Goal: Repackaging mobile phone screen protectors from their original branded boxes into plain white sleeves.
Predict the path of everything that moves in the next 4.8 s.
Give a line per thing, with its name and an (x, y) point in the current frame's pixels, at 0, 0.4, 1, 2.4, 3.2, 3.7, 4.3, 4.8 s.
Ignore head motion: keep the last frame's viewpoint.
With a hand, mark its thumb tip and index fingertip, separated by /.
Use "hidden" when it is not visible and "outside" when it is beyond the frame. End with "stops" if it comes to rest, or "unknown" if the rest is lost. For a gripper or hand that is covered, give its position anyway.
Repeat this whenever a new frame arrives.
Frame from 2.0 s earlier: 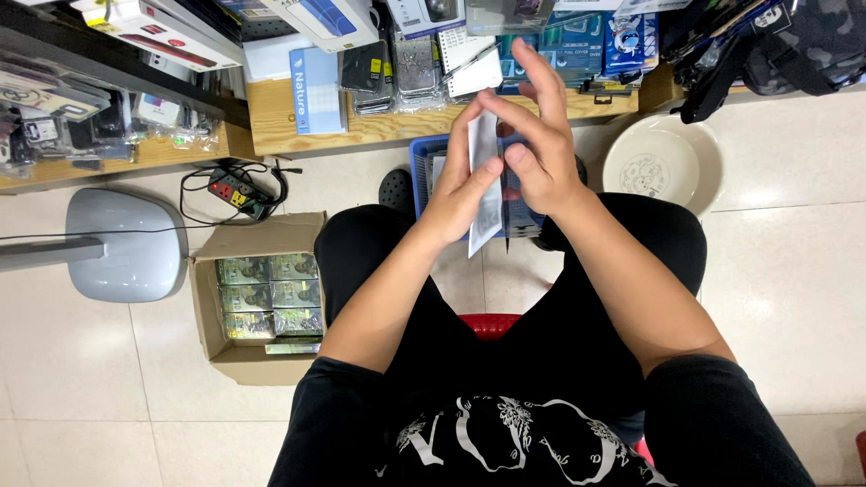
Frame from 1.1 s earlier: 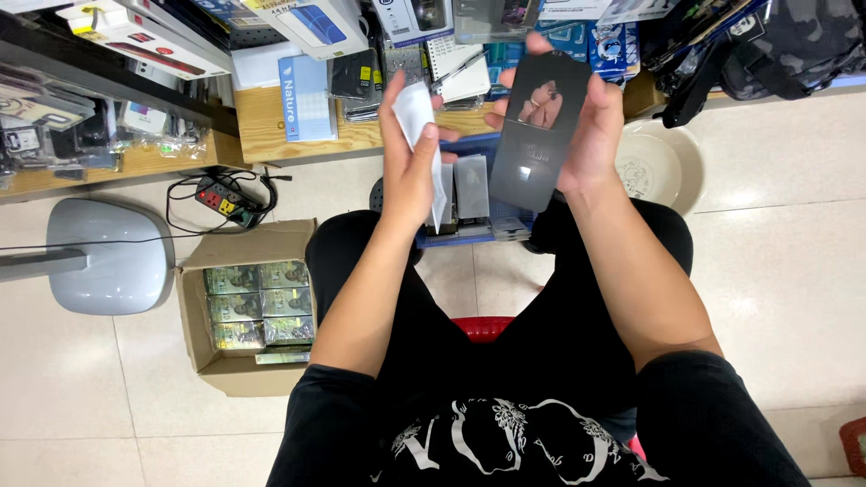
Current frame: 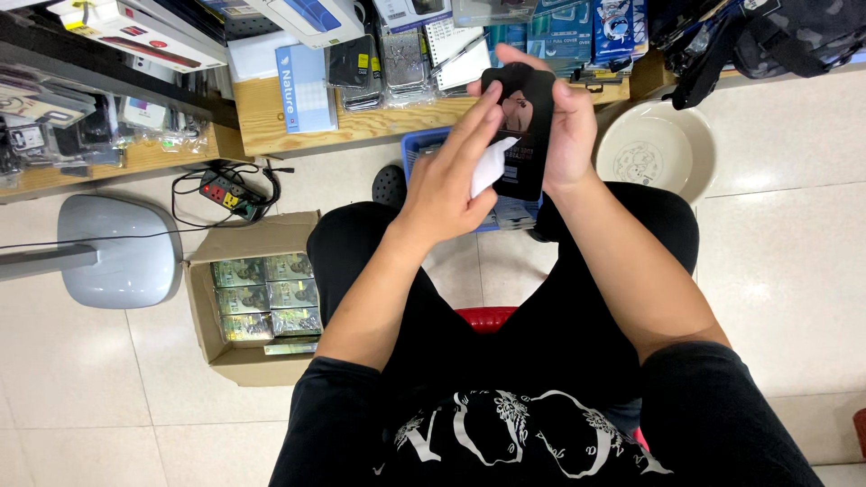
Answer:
black glass screen protector with gorilla print: (522, 130) (552, 106) (514, 119) (554, 97) (509, 131) (498, 130) (508, 113) (474, 128)
white paper sleeve: (490, 166) (519, 201) (532, 208) (544, 233) (496, 184) (497, 184) (446, 147) (476, 205)
left hand: (483, 180)/(492, 110) (507, 205)/(543, 149) (513, 217)/(561, 163) (530, 246)/(577, 202) (499, 191)/(521, 138) (504, 197)/(527, 144) (467, 139)/(435, 85) (460, 123)/(470, 87)
right hand: (559, 83)/(502, 51) (604, 57)/(544, 12) (553, 74)/(495, 40) (611, 37)/(548, 7) (539, 81)/(482, 58) (530, 86)/(478, 59) (539, 67)/(513, 25) (510, 89)/(515, 49)

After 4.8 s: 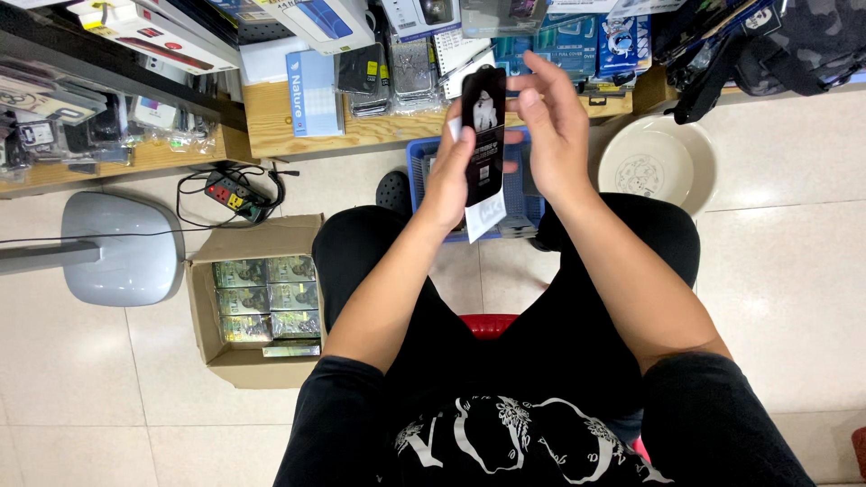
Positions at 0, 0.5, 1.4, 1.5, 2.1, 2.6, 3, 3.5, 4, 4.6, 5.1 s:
black glass screen protector with gorilla print: (483, 135) (440, 146) (422, 138) (423, 138) (442, 160) (454, 171) (459, 169) (461, 165) (478, 191) (483, 203) (588, 121)
white paper sleeve: (483, 210) (452, 229) (431, 224) (432, 226) (441, 235) (445, 241) (450, 239) (450, 238) (453, 253) (459, 265) (474, 200)
left hand: (471, 130)/(480, 95) (401, 128)/(418, 74) (364, 99)/(405, 61) (365, 99)/(410, 63) (396, 110)/(442, 83) (409, 112)/(461, 97) (432, 119)/(480, 89) (424, 121)/(469, 86) (447, 127)/(508, 111) (455, 137)/(528, 172) (488, 159)/(519, 152)
right hand: (520, 98)/(525, 60) (527, 93)/(529, 132) (445, 254)/(413, 204) (442, 260)/(406, 210) (474, 201)/(449, 129) (471, 204)/(437, 141) (464, 197)/(447, 121) (494, 158)/(484, 83) (531, 100)/(513, 98) (520, 180)/(481, 103) (666, 70)/(596, 19)

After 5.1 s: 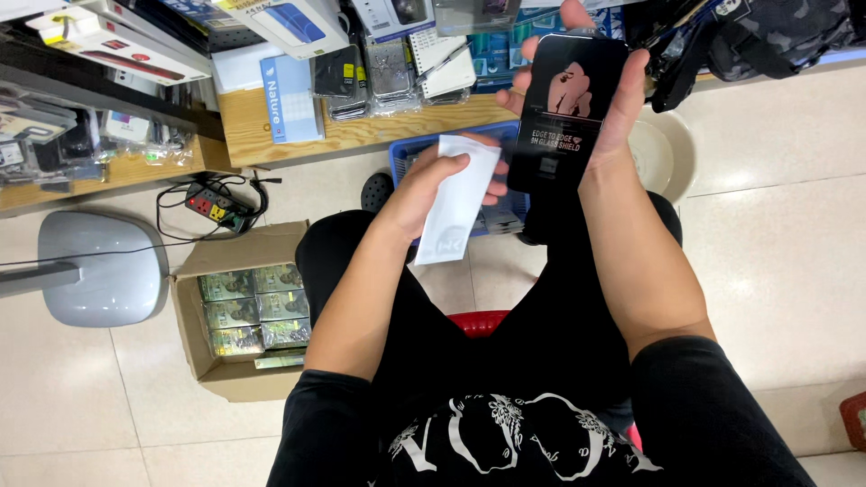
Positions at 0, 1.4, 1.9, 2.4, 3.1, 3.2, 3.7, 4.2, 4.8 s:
black glass screen protector with gorilla print: (564, 115) (536, 107) (452, 156) (446, 175) (553, 95) (547, 101) (539, 108) (530, 105) (521, 109)
white paper sleeve: (456, 199) (447, 178) (414, 141) (404, 151) (440, 182) (454, 197) (463, 218) (489, 225) (498, 214)
left hand: (467, 157)/(498, 148) (425, 124)/(431, 129) (381, 101)/(385, 104) (379, 98)/(384, 99) (456, 141)/(455, 137) (475, 155)/(474, 154) (495, 177)/(495, 175) (510, 181)/(495, 192) (505, 168)/(509, 166)
right hand: (637, 61)/(566, 12) (595, 38)/(533, 22) (454, 167)/(435, 135) (451, 194)/(430, 155) (613, 35)/(542, 10) (612, 36)/(523, 31) (596, 44)/(502, 48) (588, 45)/(496, 48) (571, 52)/(508, 44)

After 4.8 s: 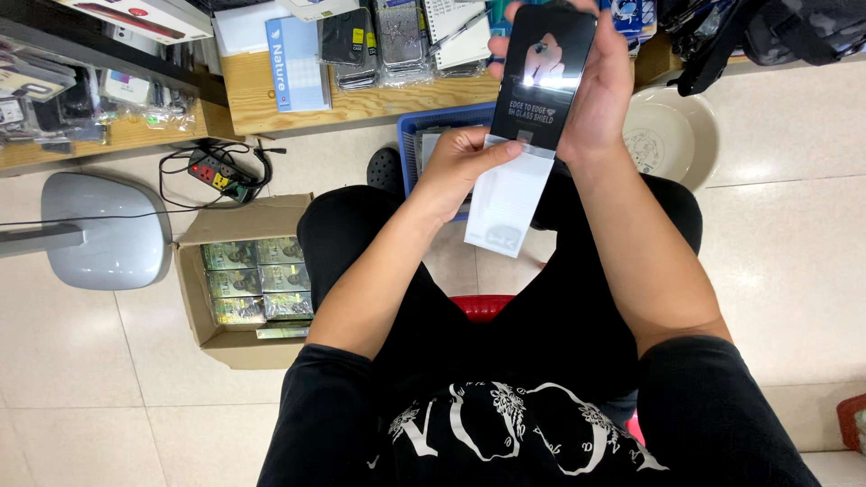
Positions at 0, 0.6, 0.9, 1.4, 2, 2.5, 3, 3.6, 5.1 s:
black glass screen protector with gorilla print: (541, 84) (529, 85) (490, 85) (490, 67) hidden hidden hidden hidden hidden
white paper sleeve: (509, 198) (500, 175) (475, 158) (476, 141) (455, 145) (444, 118) (469, 152) (464, 164) (464, 164)
white paper sleeve: (439, 177) (439, 177) (439, 177) (439, 177) (439, 177) (439, 177) (439, 177) (435, 156) (430, 77)
left hand: (519, 148)/(524, 146) (484, 118)/(484, 119) (454, 100)/(456, 100) (474, 114)/(470, 108) (463, 105)/(459, 100) (391, 71)/(377, 52) (556, 200)/(555, 172) (558, 232)/(558, 205) (406, 48)/(436, 27)
right hand: (603, 20)/(532, 9) (584, 27)/(543, 8) (529, 75)/(492, 52) (501, 88)/(493, 53) (480, 109)/(477, 83) (465, 118)/(467, 123) (455, 167)/(462, 159) (424, 175)/(452, 142) (445, 137)/(446, 136)

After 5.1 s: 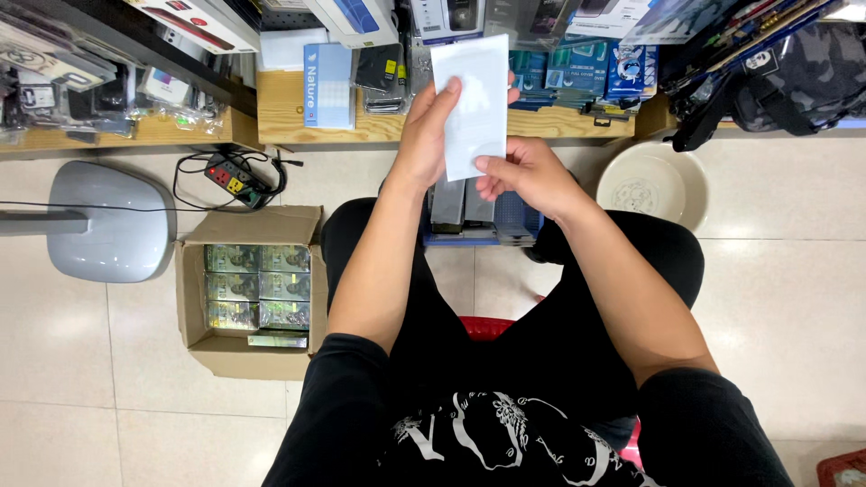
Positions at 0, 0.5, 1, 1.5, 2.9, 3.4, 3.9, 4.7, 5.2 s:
black glass screen protector with gorilla print: hidden hidden hidden hidden (538, 115) (589, 116) (558, 138) (483, 144) (429, 112)
white paper sleeve: (472, 108) (474, 102) (466, 102) (448, 94) (509, 179) (524, 210) (511, 224) (476, 204) (430, 188)
left hand: (459, 81)/(484, 67) (463, 87)/(499, 79) (452, 86)/(497, 79) (424, 75)/(477, 60) (492, 142)/(546, 158) (514, 170)/(565, 193) (507, 141)/(565, 158) (450, 121)/(512, 119) (392, 91)/(454, 88)
right hand: (477, 163)/(476, 162) (476, 165)/(474, 158) (472, 172)/(468, 175) (484, 184)/(483, 181) (554, 98)/(553, 110) (655, 52)/(586, 55) (646, 40)/(573, 61) (537, 136)/(533, 68) (453, 222)/(432, 161)

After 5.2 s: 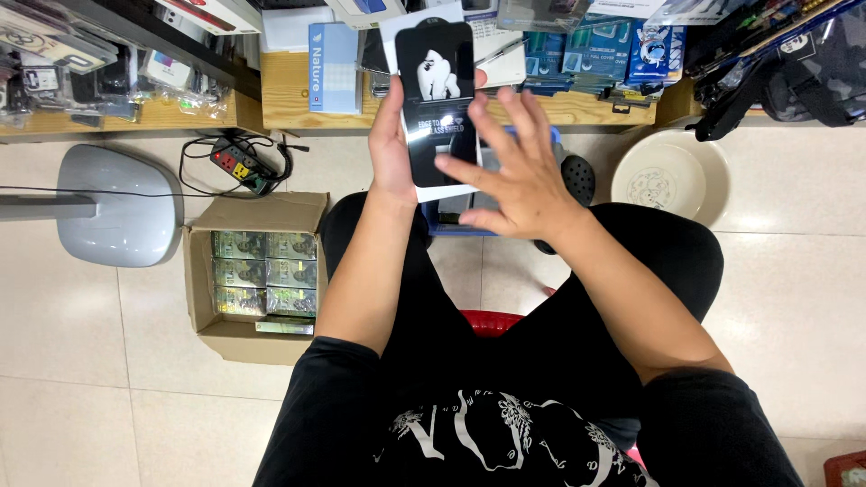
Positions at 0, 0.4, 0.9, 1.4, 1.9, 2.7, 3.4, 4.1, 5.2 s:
black glass screen protector with gorilla print: (438, 103) (470, 120) (488, 138) (427, 102) (430, 99) (497, 139) (491, 137) (454, 115) (413, 88)
white paper sleeve: (438, 183) (464, 203) (488, 138) (419, 94) (426, 105) (494, 137) (485, 134) (453, 109) (415, 94)
left hand: (399, 79)/(466, 77) (432, 95)/(485, 96) (454, 106)/(516, 117) (378, 73)/(453, 62) (377, 71)/(459, 59) (467, 105)/(504, 87) (447, 105)/(516, 103) (412, 77)/(484, 82) (361, 60)/(418, 32)
right hand: (462, 220)/(441, 155) (491, 193)/(465, 122) (517, 159)/(509, 76) (435, 237)/(408, 180) (462, 216)/(439, 154) (493, 172)/(488, 86) (528, 151)/(523, 58) (491, 175)/(482, 91) (483, 196)/(457, 130)

